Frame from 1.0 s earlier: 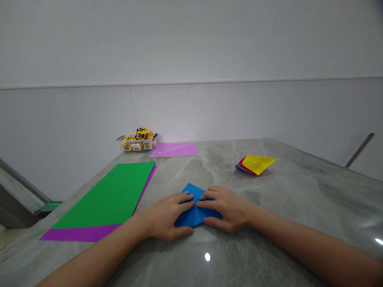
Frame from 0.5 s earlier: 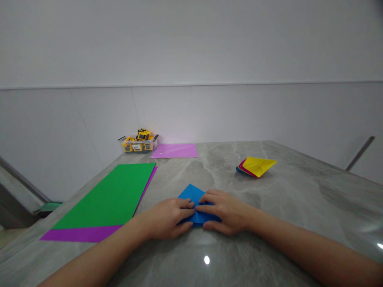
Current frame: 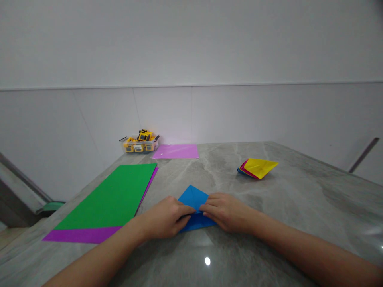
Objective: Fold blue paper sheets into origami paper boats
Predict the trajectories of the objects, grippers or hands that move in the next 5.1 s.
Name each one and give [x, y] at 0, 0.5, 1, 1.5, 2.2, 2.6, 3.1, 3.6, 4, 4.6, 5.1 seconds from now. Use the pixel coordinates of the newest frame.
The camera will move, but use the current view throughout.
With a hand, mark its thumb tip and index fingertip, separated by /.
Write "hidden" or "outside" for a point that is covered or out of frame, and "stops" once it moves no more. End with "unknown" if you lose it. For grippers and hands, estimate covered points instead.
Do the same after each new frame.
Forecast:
folded blue paper sheet: [196, 210] [197, 219] [199, 220] [199, 220] [199, 219] [195, 203] [195, 203] [197, 201] [197, 202] [197, 200] [194, 190]
left hand: [190, 219]/[198, 220] [189, 222]/[199, 215] [191, 225]/[204, 218] [192, 226]/[204, 215] [199, 240]/[203, 213] [192, 220]/[203, 218] [190, 216]/[197, 218] [195, 207]/[194, 209] [199, 213]/[193, 216] [192, 213]/[197, 205] [181, 193]/[183, 195]
right hand: [205, 216]/[200, 216] [214, 210]/[199, 215] [213, 216]/[197, 215] [214, 216]/[201, 218] [211, 217]/[204, 218] [202, 215]/[198, 214] [203, 213]/[198, 210] [202, 211]/[201, 212] [202, 215]/[202, 216] [206, 210]/[198, 208] [208, 196]/[203, 186]

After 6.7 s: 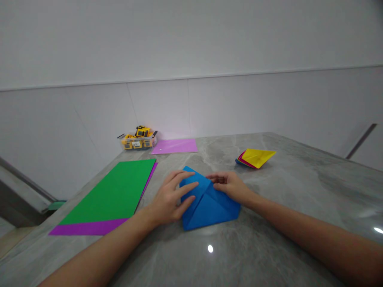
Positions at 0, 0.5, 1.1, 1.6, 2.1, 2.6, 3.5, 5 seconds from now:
folded blue paper sheet: [206, 203] [208, 216] [206, 215] [203, 217] [205, 218] [202, 212] [203, 213] [199, 212]
left hand: [192, 201]/[200, 186] [201, 228]/[210, 217] [203, 215]/[201, 189] [187, 207]/[181, 202] [191, 205]/[189, 206] [190, 205]/[191, 203] [191, 217]/[196, 202] [180, 238]/[189, 212]
right hand: [213, 188]/[204, 179] [211, 206]/[207, 194] [210, 206]/[206, 191] [207, 203]/[210, 202] [210, 202]/[205, 204] [206, 199]/[204, 200] [205, 208]/[204, 204] [206, 211]/[202, 208]

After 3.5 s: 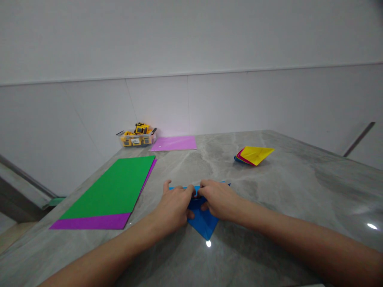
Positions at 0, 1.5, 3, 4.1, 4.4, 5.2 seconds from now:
left hand: [189, 212]/[194, 198] [178, 232]/[187, 207] [200, 214]/[206, 203] [205, 212]/[212, 201] [205, 213]/[210, 199] [203, 206]/[211, 195]
right hand: [203, 203]/[202, 200] [203, 206]/[200, 203] [211, 207]/[209, 202] [212, 208]/[213, 200] [224, 215]/[219, 197] [216, 206]/[212, 195]

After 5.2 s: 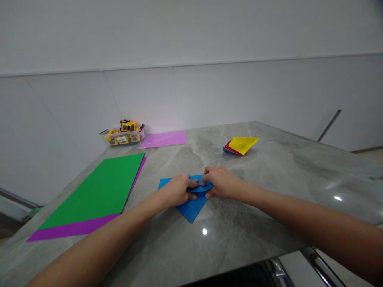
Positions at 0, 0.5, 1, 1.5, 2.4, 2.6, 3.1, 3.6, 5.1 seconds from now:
folded blue paper sheet: [193, 195] [191, 192] [185, 192] [184, 191] [193, 180] [195, 188] [195, 187] [197, 208] [194, 206]
left hand: [194, 197]/[202, 186] [205, 207]/[203, 183] [199, 212]/[191, 183] [198, 218]/[185, 184] [184, 181]/[167, 167] [186, 182]/[188, 186] [187, 189]/[188, 195] [176, 176]/[170, 164] [182, 194]/[185, 199]
right hand: [207, 196]/[202, 187] [208, 206]/[207, 187] [219, 199]/[217, 185] [190, 204]/[185, 185] [188, 178]/[196, 178] [185, 179]/[190, 182] [187, 177]/[203, 187] [189, 197]/[205, 199] [189, 194]/[189, 197]

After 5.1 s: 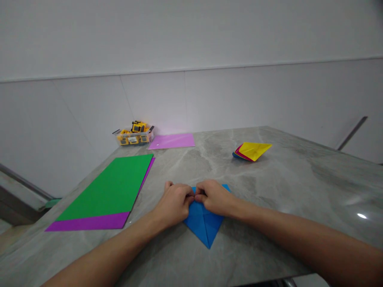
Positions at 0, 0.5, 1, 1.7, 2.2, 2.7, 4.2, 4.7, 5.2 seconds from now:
folded blue paper sheet: [202, 211] [201, 209] [193, 202] [187, 191] [197, 197] [209, 177] [208, 168] [210, 166] [210, 165]
left hand: [191, 198]/[193, 203] [187, 195]/[189, 200] [176, 190]/[183, 193] [169, 180]/[172, 184] [183, 187]/[183, 192] [175, 177]/[174, 182] [187, 174]/[186, 176] [180, 171]/[182, 173] [174, 170]/[178, 172]
right hand: [197, 199]/[198, 202] [196, 195]/[197, 199] [203, 188]/[205, 193] [210, 179]/[211, 181] [199, 185]/[199, 184] [208, 173]/[208, 179] [203, 170]/[204, 177] [207, 165]/[209, 172] [207, 164]/[210, 171]

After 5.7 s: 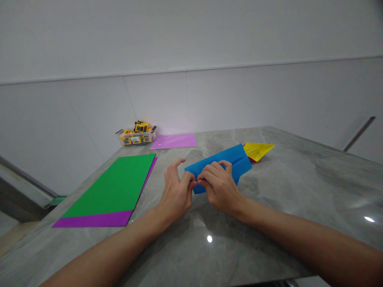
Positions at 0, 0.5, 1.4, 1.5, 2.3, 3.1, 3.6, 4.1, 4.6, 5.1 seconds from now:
folded blue paper sheet: [218, 170] [215, 169] [214, 165] [216, 165] [195, 163] [199, 163] [199, 183] [196, 180] [200, 185] [202, 184]
left hand: [191, 181]/[194, 182] [195, 186]/[196, 187] [189, 181]/[192, 187] [187, 181]/[191, 186] [167, 168]/[166, 174] [172, 166]/[169, 161] [189, 200]/[196, 185] [195, 197]/[193, 177] [193, 198]/[200, 199] [193, 192]/[196, 172]
right hand: [200, 178]/[200, 183] [201, 184]/[201, 186] [198, 176]/[202, 183] [198, 176]/[202, 182] [218, 156]/[222, 159] [218, 164]/[216, 160] [227, 199]/[203, 186] [194, 200]/[191, 179] [213, 176]/[208, 168] [206, 176]/[205, 173]

